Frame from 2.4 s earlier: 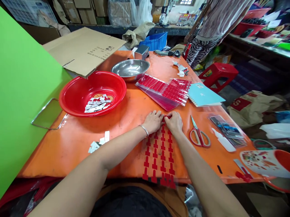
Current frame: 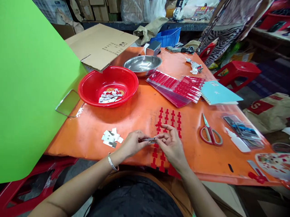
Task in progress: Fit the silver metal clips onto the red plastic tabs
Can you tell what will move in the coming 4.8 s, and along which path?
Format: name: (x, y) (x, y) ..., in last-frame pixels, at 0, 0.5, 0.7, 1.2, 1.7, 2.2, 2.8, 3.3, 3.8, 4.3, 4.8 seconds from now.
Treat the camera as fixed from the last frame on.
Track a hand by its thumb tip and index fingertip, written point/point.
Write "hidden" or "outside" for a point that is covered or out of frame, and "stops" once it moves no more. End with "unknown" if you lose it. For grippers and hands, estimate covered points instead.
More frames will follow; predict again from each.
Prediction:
silver metal clip: (150, 139) (152, 134) (152, 133) (152, 134) (153, 134) (153, 134) (154, 134) (155, 133) (141, 119) hidden hidden
red plastic tab: (155, 139) (157, 134) (157, 134) (156, 134) (156, 134) (155, 133) (157, 133) (157, 131) (143, 118) hidden hidden
left hand: (151, 142)/(151, 140) (156, 139)/(157, 136) (157, 138)/(158, 135) (157, 138)/(158, 135) (157, 138)/(158, 135) (156, 135)/(158, 135) (157, 136)/(159, 135) (157, 136)/(160, 134) (138, 121)/(143, 118) (109, 114)/(110, 114) (107, 139)/(107, 137)
right hand: (156, 137)/(161, 126) (155, 134)/(160, 134) (155, 134)/(159, 134) (155, 134)/(158, 133) (155, 134)/(158, 133) (157, 134)/(157, 134) (159, 131)/(160, 132) (158, 131)/(167, 126) (155, 131)/(154, 128) (137, 143)/(136, 144) (142, 145)/(139, 146)

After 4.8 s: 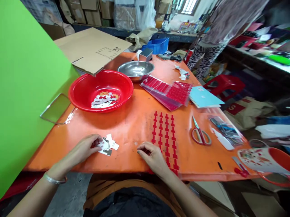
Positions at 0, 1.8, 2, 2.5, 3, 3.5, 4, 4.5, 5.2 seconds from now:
clear sheet of red tabs: (164, 140) (224, 149) (166, 148) (171, 142) (167, 140) stops
silver metal clip: hidden (124, 142) (124, 142) (124, 142) (124, 142) (140, 151) (133, 142) (151, 147) (155, 146)
left hand: (102, 146)/(102, 144) (186, 159)/(187, 141) (161, 139)/(161, 132) (146, 122)/(145, 118) (121, 140)/(121, 140) (141, 150)/(139, 139) (139, 145)/(137, 145) (155, 149)/(153, 149) (156, 147)/(156, 146)
right hand: (139, 150)/(137, 152) (253, 168)/(228, 143) (189, 149)/(189, 141) (184, 159)/(188, 149) (178, 157)/(178, 152) (141, 152)/(139, 155) (155, 156)/(154, 155) (165, 152)/(163, 153) (165, 152)/(163, 155)

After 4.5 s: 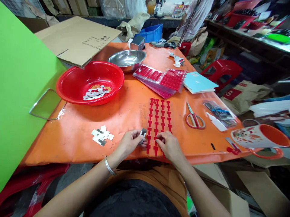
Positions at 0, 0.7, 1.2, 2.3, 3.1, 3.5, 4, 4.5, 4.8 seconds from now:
silver metal clip: (143, 133) (148, 132) (149, 133) (148, 135) (148, 136) (147, 136) (143, 137) hidden hidden
red plastic tab: (156, 141) (155, 140) (156, 135) (151, 135) (150, 135) (150, 135) (147, 136) hidden hidden
left hand: (147, 135)/(146, 136) (150, 134)/(150, 133) (155, 139)/(153, 132) (155, 139)/(155, 135) (153, 139)/(156, 134) (154, 139)/(156, 134) (147, 137)/(152, 137) (90, 92)/(92, 88) (96, 128)/(96, 128)
right hand: (159, 138)/(157, 139) (158, 138)/(157, 141) (154, 134)/(159, 134) (150, 136)/(153, 135) (154, 133)/(154, 134) (153, 132)/(157, 130) (150, 131)/(148, 135) (142, 138)/(140, 138) (142, 140)/(141, 141)

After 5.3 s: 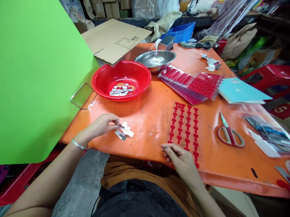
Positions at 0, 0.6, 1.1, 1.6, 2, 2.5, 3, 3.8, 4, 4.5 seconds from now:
silver metal clip: (121, 127) (159, 136) (153, 139) (156, 135) (171, 142) (170, 142) (170, 143) (173, 144) stops
red plastic tab: hidden hidden hidden (178, 158) (178, 158) (178, 158) (186, 154) (179, 146) stops
left hand: (121, 126)/(118, 127) (160, 140)/(160, 140) (150, 138)/(152, 141) (154, 136)/(156, 137) (171, 144)/(173, 144) (172, 145)/(173, 145) (176, 149)/(176, 145) (179, 153)/(181, 144) stops
right hand: (163, 146)/(160, 147) (159, 144)/(155, 147) (161, 146)/(156, 138) (184, 145)/(181, 141) (179, 155)/(178, 157) (180, 155)/(175, 158) (186, 152)/(189, 152) (176, 145)/(181, 146) stops

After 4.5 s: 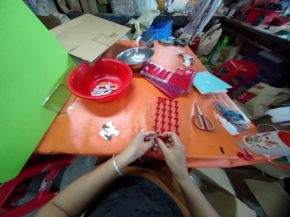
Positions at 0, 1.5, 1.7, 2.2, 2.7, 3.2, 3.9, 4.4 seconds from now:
silver metal clip: (155, 136) (155, 138) (155, 139) (119, 91) hidden hidden hidden hidden
silver metal clip: (107, 127) (107, 127) (107, 127) (107, 127) (107, 127) (110, 126) (141, 136) (139, 137)
red plastic tab: (159, 137) (156, 137) (156, 138) (121, 90) hidden hidden hidden hidden
left hand: (161, 143)/(163, 136) (161, 140)/(162, 138) (161, 140)/(162, 138) (117, 94)/(123, 92) (108, 108)/(107, 109) (107, 126)/(105, 127) (137, 137)/(140, 138) (135, 138)/(138, 138)
right hand: (157, 137)/(161, 137) (160, 134)/(169, 130) (156, 135)/(157, 136) (156, 133)/(153, 134) (145, 138)/(144, 140) (143, 141)/(142, 137) (148, 143)/(144, 133) (146, 144)/(142, 135)

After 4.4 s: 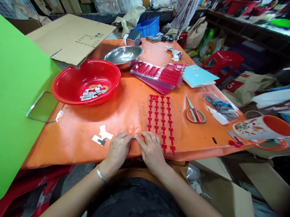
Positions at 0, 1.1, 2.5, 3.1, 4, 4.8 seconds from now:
silver metal clip: (134, 137) (155, 130) (152, 133) (153, 133) (152, 134) (133, 127)
red plastic tab: hidden (164, 138) (156, 134) (154, 135) (153, 133) (136, 124)
left hand: (130, 139)/(133, 139) (159, 130)/(157, 131) (159, 138)/(159, 134) (157, 137)/(158, 135) (157, 138)/(159, 136) (134, 128)/(139, 126)
right hand: (141, 144)/(136, 136) (165, 136)/(163, 138) (154, 134)/(158, 134) (156, 135)/(156, 136) (155, 131)/(161, 130) (155, 128)/(151, 129)

